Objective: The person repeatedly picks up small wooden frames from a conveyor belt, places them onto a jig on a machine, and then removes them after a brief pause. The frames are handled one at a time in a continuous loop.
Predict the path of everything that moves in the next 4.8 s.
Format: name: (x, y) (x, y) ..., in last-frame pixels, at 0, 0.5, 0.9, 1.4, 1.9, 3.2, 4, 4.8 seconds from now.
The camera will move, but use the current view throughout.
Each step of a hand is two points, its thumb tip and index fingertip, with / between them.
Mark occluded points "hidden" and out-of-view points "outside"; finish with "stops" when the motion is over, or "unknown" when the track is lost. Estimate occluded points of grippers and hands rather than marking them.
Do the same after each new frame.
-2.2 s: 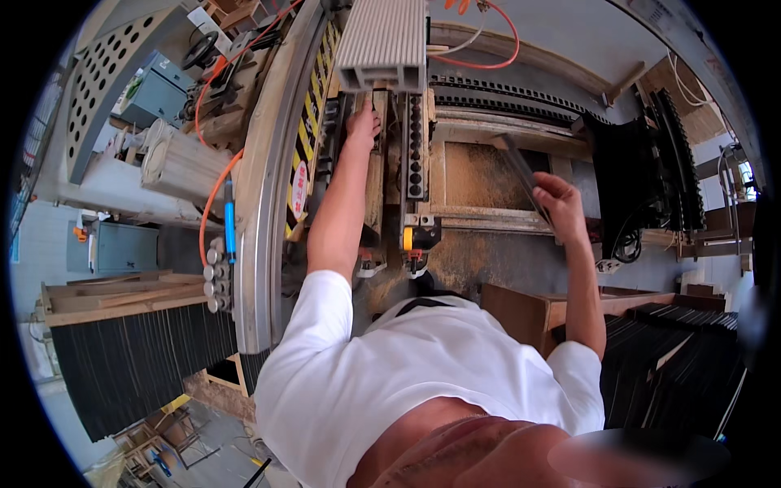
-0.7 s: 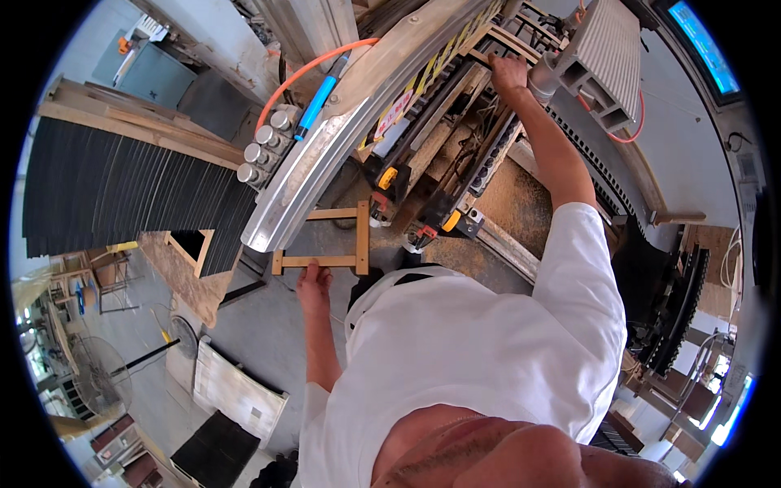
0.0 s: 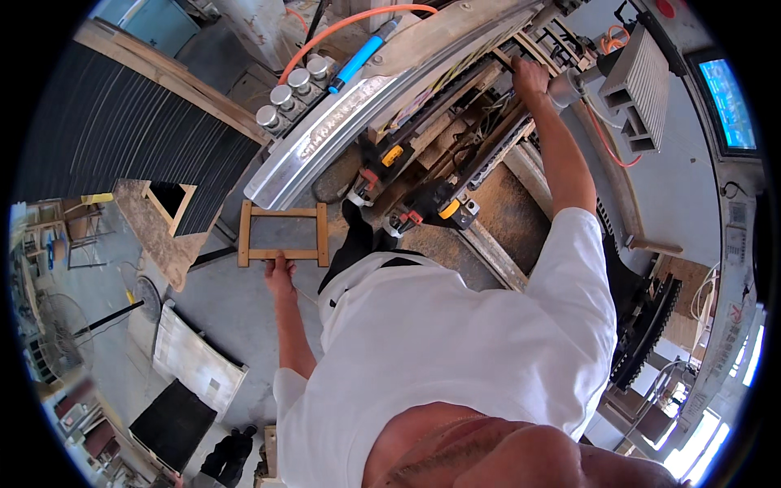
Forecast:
small wooden frame: (283, 234) (208, 232) (172, 198) (165, 191) (164, 193) (163, 199) stops
small wooden frame: (527, 56) (514, 47) (525, 66) (525, 66) (525, 66) (525, 66) (521, 79) (348, 213)
small wooden frame: hidden hidden hidden hidden hidden (645, 451) (566, 195) (517, 79)
left hand: (280, 253)/(282, 254) (200, 257)/(203, 251) (155, 212)/(158, 211) (198, 211)/(187, 199) (198, 206)/(186, 196) (380, 218)/(384, 207) (505, 90)/(504, 95) (326, 236)/(329, 238)
right hand: (523, 71)/(516, 64) (509, 53)/(513, 46) (419, 160)/(421, 146) (428, 227)/(434, 215) (623, 480)/(637, 481) (641, 445)/(673, 433) (535, 212)/(544, 196) (504, 97)/(499, 85)

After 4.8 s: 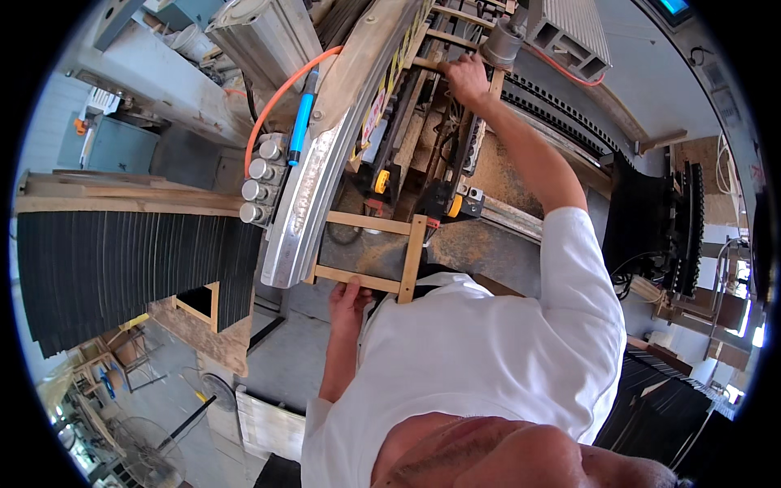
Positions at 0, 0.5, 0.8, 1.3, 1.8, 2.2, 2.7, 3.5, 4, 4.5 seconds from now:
small wooden frame: (364, 253) (335, 257) (333, 270) (319, 294) (248, 334) (201, 301) (190, 299) (193, 306) stops
small wooden frame: (458, 55) (458, 30) (448, 30) (456, 32) (450, 31) hidden hidden (459, 71) stops
left hand: (355, 279)/(358, 278) (330, 284)/(334, 285) (335, 289)/(340, 290) (331, 303)/(334, 300) (256, 347)/(258, 341) (194, 320)/(199, 316) (223, 302)/(208, 294) (314, 286)/(311, 276) (388, 274)/(390, 264) (381, 250)/(382, 246)
right hand: (456, 77)/(446, 69) (460, 50)/(450, 42) (457, 46)/(455, 44) (454, 37)/(457, 37) (452, 35)/(455, 32) (402, 163)/(401, 151) (395, 264)/(396, 257) (600, 370)/(613, 369) (690, 435)/(692, 434) (681, 378)/(690, 364)

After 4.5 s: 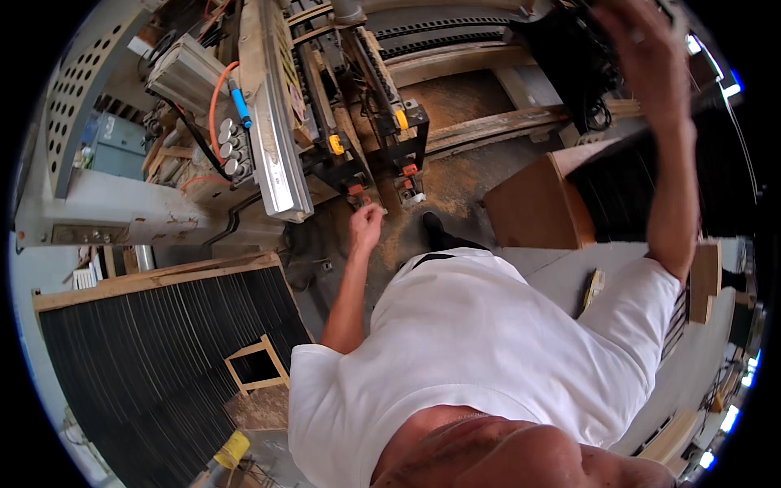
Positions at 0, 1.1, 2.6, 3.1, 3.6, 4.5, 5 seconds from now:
small wooden frame: (312, 24) (330, 46) (350, 240) (333, 271) (283, 389) (252, 372) (258, 376)
small wooden frame: (635, 30) (389, 32) (304, 27) (304, 29) (312, 25) stops
left hand: (381, 210)/(380, 208) (342, 87)/(346, 86) (369, 261)/(372, 259) (359, 278)/(357, 277) (295, 405)/(294, 399) (282, 352)/(266, 352) (281, 341)/(266, 346)
right hand: (617, 13)/(609, 1) (400, 52)/(394, 47) (314, 38)/(305, 37) (311, 37)/(308, 36) (320, 94)/(311, 88) (415, 242)/(413, 238) (471, 196)/(466, 185)

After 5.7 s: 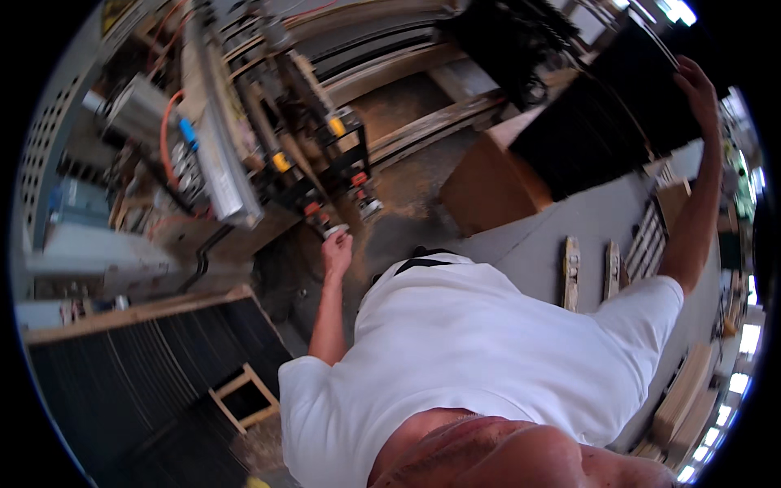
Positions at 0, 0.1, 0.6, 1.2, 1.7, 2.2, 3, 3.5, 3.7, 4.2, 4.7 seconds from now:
small wooden frame: (246, 56) (246, 56) (246, 56) (255, 76) (309, 121) (315, 189) (307, 236) (320, 246) (320, 249) (307, 308) (259, 411)
small wooden frame: (655, 43) (644, 28) outside (387, 44) (279, 74) (268, 86) (246, 57) stops
left hand: (350, 236)/(344, 230) (345, 239)/(340, 233) (317, 161)/(317, 160) (250, 69)/(256, 71) (312, 145)/(320, 145) (329, 219)/(335, 214) (322, 257)/(326, 254) (335, 259)/(338, 259) (336, 259)/(339, 260) (329, 314)/(329, 312) (272, 435)/(274, 427)
right hand: (678, 72)/(675, 56) (667, 56)/(663, 39) (411, 23)/(402, 12) (406, 57)/(399, 49) (290, 86)/(280, 84) (277, 100)/(268, 100) (256, 67)/(252, 69) (252, 67)/(249, 69) (252, 65)/(252, 66) (244, 63)/(240, 61) (308, 201)/(304, 201)

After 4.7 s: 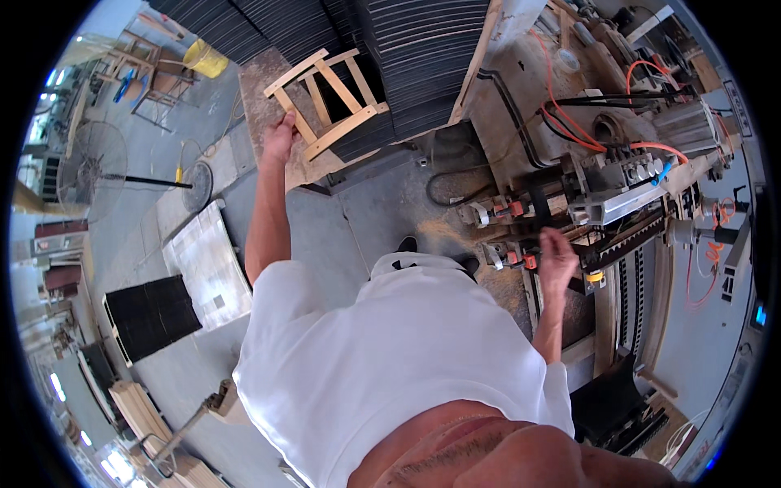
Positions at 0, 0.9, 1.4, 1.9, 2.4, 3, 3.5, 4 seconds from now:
small wooden frame: (325, 104) (339, 95) stops
small wooden frame: (671, 207) (671, 207) (671, 207) (671, 207) (671, 207) (648, 208) (565, 253) (508, 216)
small wooden frame: hidden hidden outside (651, 474) (650, 351) (654, 282) (653, 204) (666, 191)
left hand: (292, 111)/(299, 115) (459, 247)/(461, 242) (492, 280)/(494, 275) (501, 246)/(500, 243) (642, 215)/(636, 220) (628, 210)/(626, 214) (523, 253)/(521, 256) (474, 224)/(472, 226)
right hand: (546, 236)/(546, 232) (572, 350)/(587, 345) outside (640, 485)/(648, 484) (637, 364)/(644, 363) (645, 294)/(650, 290) (645, 209)/(645, 203) (658, 196)/(659, 187)

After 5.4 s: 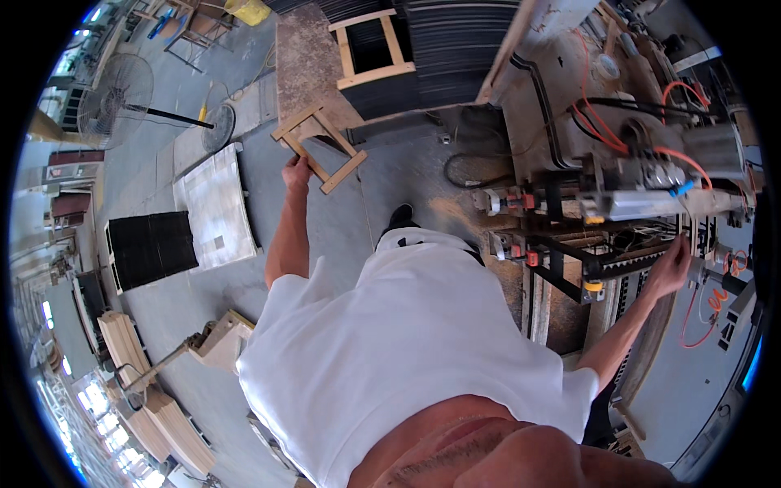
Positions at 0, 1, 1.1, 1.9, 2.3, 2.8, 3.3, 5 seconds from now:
small wooden frame: (318, 148) (330, 97) (330, 97) (337, 99) stops
small wooden frame: (689, 232) (689, 232) (689, 232) (689, 232) (689, 232) (689, 232) (676, 234) (463, 201)
small wooden frame: hidden hidden hidden outside outside (640, 458) (634, 380) (685, 224)
left hand: (306, 154)/(304, 153) (323, 104)/(320, 107) (321, 104)/(318, 108) (459, 186)/(460, 188) (438, 203)/(437, 204) (584, 255)/(580, 257) (674, 226)/(667, 229) (438, 205)/(437, 209)
right hand: (679, 239)/(683, 236) (483, 290)/(484, 286) (489, 286)/(490, 281) outside outside (610, 464)/(625, 463) (610, 388)/(620, 385) (677, 228)/(679, 220)

